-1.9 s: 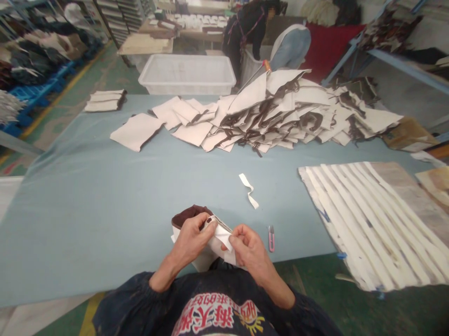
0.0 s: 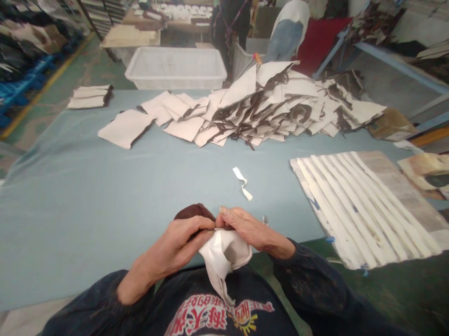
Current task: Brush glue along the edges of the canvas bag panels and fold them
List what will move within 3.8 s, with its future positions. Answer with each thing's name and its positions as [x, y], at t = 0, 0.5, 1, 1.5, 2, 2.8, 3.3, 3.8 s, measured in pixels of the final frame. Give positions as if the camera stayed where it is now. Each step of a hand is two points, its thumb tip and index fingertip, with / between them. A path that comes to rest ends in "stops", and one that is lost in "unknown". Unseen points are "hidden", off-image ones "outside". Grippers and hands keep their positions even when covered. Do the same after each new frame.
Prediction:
white canvas panel with brown lining: [217, 247] [216, 243] [211, 235] [208, 236] [208, 250] [220, 273] [262, 300] [237, 270]
left hand: [209, 233]/[215, 234] [206, 229]/[217, 228] [213, 229]/[202, 243] [212, 242]/[203, 249] [213, 255]/[188, 263] [215, 287]/[199, 316] outside [197, 281]/[199, 293]
right hand: [219, 207]/[223, 237] [211, 215]/[217, 229] [221, 228]/[223, 238] [219, 238]/[220, 247] [214, 245]/[223, 256] [238, 258]/[233, 267] [307, 264]/[254, 265] [259, 238]/[253, 237]

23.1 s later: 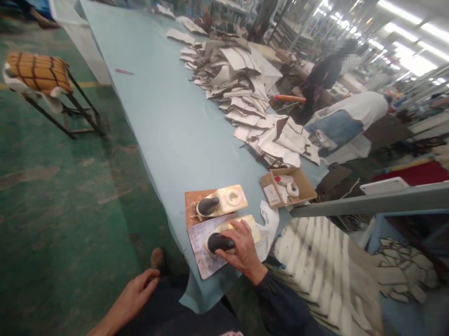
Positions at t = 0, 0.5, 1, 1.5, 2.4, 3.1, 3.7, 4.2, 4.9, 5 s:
black cone cap: [220, 243] [220, 243] [224, 242] [205, 234] [188, 239] [186, 244] [184, 246] [182, 244] [194, 242] [193, 243]
yellow-handled glue brush: hidden hidden hidden hidden [219, 227] [235, 239] [235, 239] [228, 247] [223, 252] [223, 250]
left hand: [159, 278]/[162, 277] [203, 260]/[200, 246] [231, 251]/[230, 235] [222, 235]/[214, 227] [191, 235]/[196, 234] [187, 241]/[193, 240] [183, 244]/[190, 242] [184, 244]/[190, 240] [205, 242]/[203, 234] [206, 241]/[203, 234]
right hand: [216, 250]/[220, 236] [220, 252]/[222, 238] [226, 258]/[225, 232] [247, 236]/[236, 231] [215, 227]/[221, 230] [240, 230]/[239, 237] [240, 230]/[238, 235] [227, 244]/[226, 246] [222, 252]/[220, 247] [223, 251]/[221, 246]

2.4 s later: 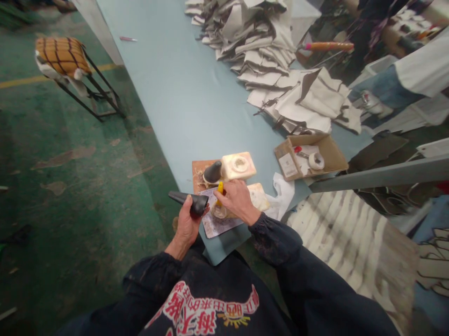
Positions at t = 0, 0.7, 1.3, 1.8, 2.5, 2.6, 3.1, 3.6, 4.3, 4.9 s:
black cone cap: [191, 202] [190, 207] [188, 208] [186, 206] [195, 204] [193, 204] [169, 203] [180, 206] [188, 208] [177, 199]
yellow-handled glue brush: [220, 192] [236, 203] [236, 202] [228, 210] [224, 215] [224, 213] [228, 213] [230, 209] [230, 213] [234, 216]
left hand: [190, 196]/[197, 197] [186, 201]/[195, 202] [183, 204]/[192, 204] [183, 203]/[192, 202] [201, 200]/[202, 196] [201, 200]/[202, 196] [174, 198]/[177, 196] [184, 202]/[188, 198] [194, 204]/[196, 201] [180, 192]/[184, 193]
right hand: [216, 191]/[223, 195] [241, 193]/[241, 202] [240, 194]/[240, 200] [226, 205]/[226, 209] [223, 215]/[221, 210] [224, 214]/[223, 210] [226, 212]/[224, 212] [229, 212]/[228, 207] [227, 212]/[225, 211] [238, 214]/[235, 215]

